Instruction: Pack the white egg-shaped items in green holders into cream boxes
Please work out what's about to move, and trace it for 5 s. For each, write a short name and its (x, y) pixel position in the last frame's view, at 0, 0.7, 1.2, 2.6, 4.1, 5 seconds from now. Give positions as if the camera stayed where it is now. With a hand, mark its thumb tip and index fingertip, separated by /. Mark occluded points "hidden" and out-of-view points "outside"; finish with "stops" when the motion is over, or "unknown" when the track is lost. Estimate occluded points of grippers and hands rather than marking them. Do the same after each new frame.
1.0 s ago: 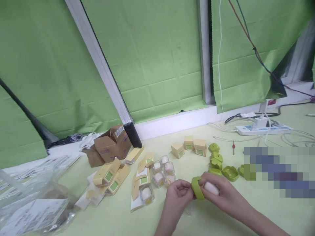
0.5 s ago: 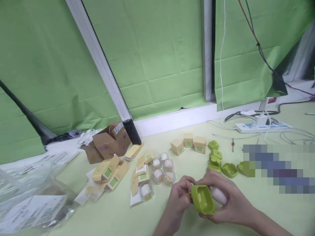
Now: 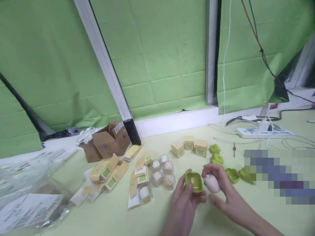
green holder: (194, 182) (195, 199) (195, 199) (210, 197) (193, 187) (197, 199)
white egg-shaped item: (212, 184) (201, 196) (203, 197) (202, 198) (196, 191) hidden
left hand: (192, 184)/(190, 173) (194, 182)/(204, 181) (193, 184)/(204, 188) (198, 190)/(203, 187) (201, 193)/(199, 185) (202, 226)/(184, 193)
right hand: (207, 188)/(204, 171) (201, 200)/(189, 186) (203, 203)/(193, 189) (201, 205)/(189, 190) (208, 200)/(195, 179) (196, 210)/(189, 192)

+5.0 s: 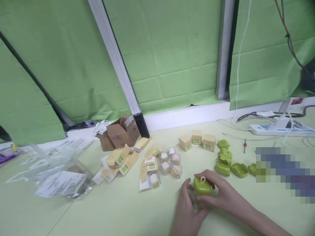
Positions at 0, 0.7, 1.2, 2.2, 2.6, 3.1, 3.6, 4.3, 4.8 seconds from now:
green holder: (202, 187) (198, 201) (199, 200) hidden hidden hidden hidden hidden hidden
cream box with green label: (153, 152) (153, 152) (153, 145) (208, 187) (188, 171) (192, 177) (194, 179) (204, 184) (205, 187)
left hand: (207, 210)/(190, 181) (156, 161)/(152, 155) (154, 138)/(152, 135) (209, 188)/(203, 172) (186, 167)/(189, 161) (192, 171)/(195, 170) (196, 175)/(195, 171) (209, 200)/(197, 177) (212, 203)/(200, 178)
right hand: (201, 196)/(195, 180) (201, 213)/(190, 202) (199, 210)/(190, 197) (209, 165)/(206, 173) (214, 215)/(199, 182) (202, 203)/(188, 200) (204, 197)/(200, 192) (206, 173)/(202, 172) (202, 172)/(202, 174)

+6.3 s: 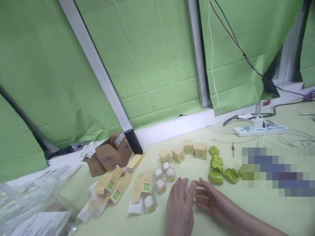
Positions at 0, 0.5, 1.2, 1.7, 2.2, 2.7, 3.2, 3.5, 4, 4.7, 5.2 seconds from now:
green holder: (216, 178) (216, 178) (192, 188) (187, 184) (196, 187) (198, 191) (195, 197) (202, 206) (180, 181) (191, 206) (191, 206)
white egg-shaped item: (190, 189) (211, 197) (210, 196) (212, 184) (215, 189) (213, 195) (216, 195) (216, 203) (207, 184) (197, 203) (198, 203)
small cream ring pin: hidden (203, 193) (203, 192) (202, 180) (201, 185) (198, 190) (196, 196) (189, 190) (180, 182) hidden hidden
left hand: (185, 200)/(193, 186) (187, 194)/(183, 180) (193, 191)/(196, 186) (183, 186)/(189, 183) (196, 193)/(199, 186) (200, 199)/(199, 194) (198, 200)/(193, 201) (197, 200)/(192, 202) (176, 183)/(183, 181) (187, 187)/(201, 197) (190, 190)/(201, 199)
right hand: (198, 182)/(193, 185) (201, 187)/(201, 187) (199, 181)/(195, 184) (200, 179)/(200, 179) (199, 184)/(199, 187) (201, 191)/(198, 197) (203, 209)/(195, 184) (204, 217)/(200, 199) (204, 185)/(207, 174) (204, 209)/(188, 197) (201, 212)/(190, 198)

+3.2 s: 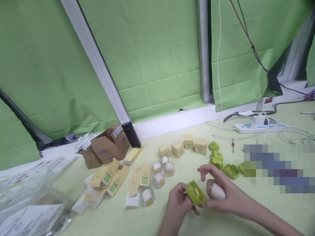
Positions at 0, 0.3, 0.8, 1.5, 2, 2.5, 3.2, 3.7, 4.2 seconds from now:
green holder: (195, 193) (203, 202) (180, 177) (192, 202) (192, 202) (197, 210) (194, 208) (198, 197) (206, 179)
white egg-shaped item: (218, 191) (218, 200) (209, 180) (198, 199) (199, 200) (203, 208) (200, 206) (201, 203) (202, 179)
clear plastic tray: (189, 191) (189, 191) (189, 191) (189, 191) (189, 191) (189, 191) (189, 191) (191, 196) (194, 200)
small cream ring pin: (196, 192) (190, 186) (180, 177) hidden hidden hidden hidden hidden hidden
left hand: (199, 196)/(193, 197) (197, 196)/(191, 198) (175, 178)/(182, 176) (188, 183)/(201, 193) (190, 186)/(201, 195) (194, 195)/(200, 196) (191, 198)/(193, 197) (185, 193)/(194, 185) (199, 218)/(193, 188)
right hand: (204, 205)/(196, 180) (205, 213)/(201, 196) (205, 181)/(208, 170) (204, 205)/(189, 193) (201, 208)/(191, 194) (205, 211)/(189, 204) (203, 211)/(188, 206) (201, 209)/(188, 185) (201, 186)/(197, 173)

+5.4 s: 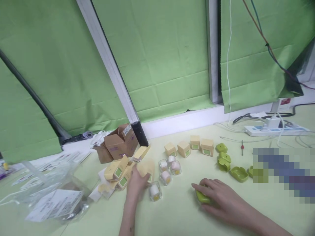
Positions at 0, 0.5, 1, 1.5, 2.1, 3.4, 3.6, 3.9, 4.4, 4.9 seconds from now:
green holder: (203, 197) (213, 166) hidden hidden hidden hidden hidden hidden hidden hidden
cream box with green label: (146, 172) (212, 198) (203, 190) (192, 181) (199, 189) (207, 184) (199, 162) (195, 154) stops
white egg-shaped item: (154, 190) (154, 190) (154, 190) (154, 190) (154, 190) (154, 190) (154, 190) (154, 190) (172, 194) (212, 187)
clear plastic tray: (155, 193) (155, 193) (155, 193) (155, 193) (155, 193) (155, 193) (155, 193) (155, 193) (173, 195) (195, 180)
left hand: (147, 171)/(136, 162) (213, 207)/(203, 179) (203, 191)/(204, 181) (192, 181)/(194, 173) (200, 193)/(194, 173) (205, 198)/(200, 178) (198, 169)/(196, 160) (189, 165)/(180, 151) (171, 205)/(176, 179) (188, 188)/(195, 170)
right hand: (206, 205)/(192, 187) (212, 165)/(208, 158) (210, 171)/(204, 175) (202, 205)/(199, 203) (205, 211)/(203, 169) (209, 170)/(205, 167) (218, 165)/(216, 159) (222, 164)/(223, 157) (202, 186)/(194, 184) (206, 174)/(205, 175)

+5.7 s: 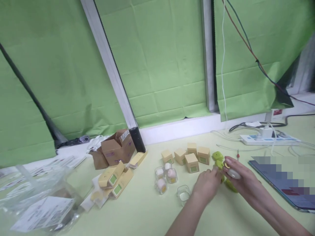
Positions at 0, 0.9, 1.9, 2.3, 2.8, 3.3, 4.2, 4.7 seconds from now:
green holder: (220, 174) (195, 180) (203, 191) (205, 193) (207, 206) (213, 204) (206, 191) (191, 188)
white egg-shaped item: (233, 173) (222, 187) (217, 195) (218, 193) (219, 201) (225, 199) (220, 193) (203, 180)
small cream ring pin: (226, 165) (207, 182) (207, 189) hidden hidden hidden (205, 189) hidden
left hand: (219, 182)/(228, 175) (192, 184)/(196, 179) (208, 202)/(204, 192) (203, 195)/(200, 199) (206, 205)/(201, 205) (201, 196)/(203, 209) (193, 191)/(203, 180) (181, 181)/(188, 176)
right hand: (226, 161)/(224, 158) (206, 184)/(207, 183) (206, 191)/(206, 196) (205, 191)/(207, 198) (210, 221)/(201, 198) (209, 214)/(205, 196) (202, 196)/(208, 188) (200, 186)/(198, 174)

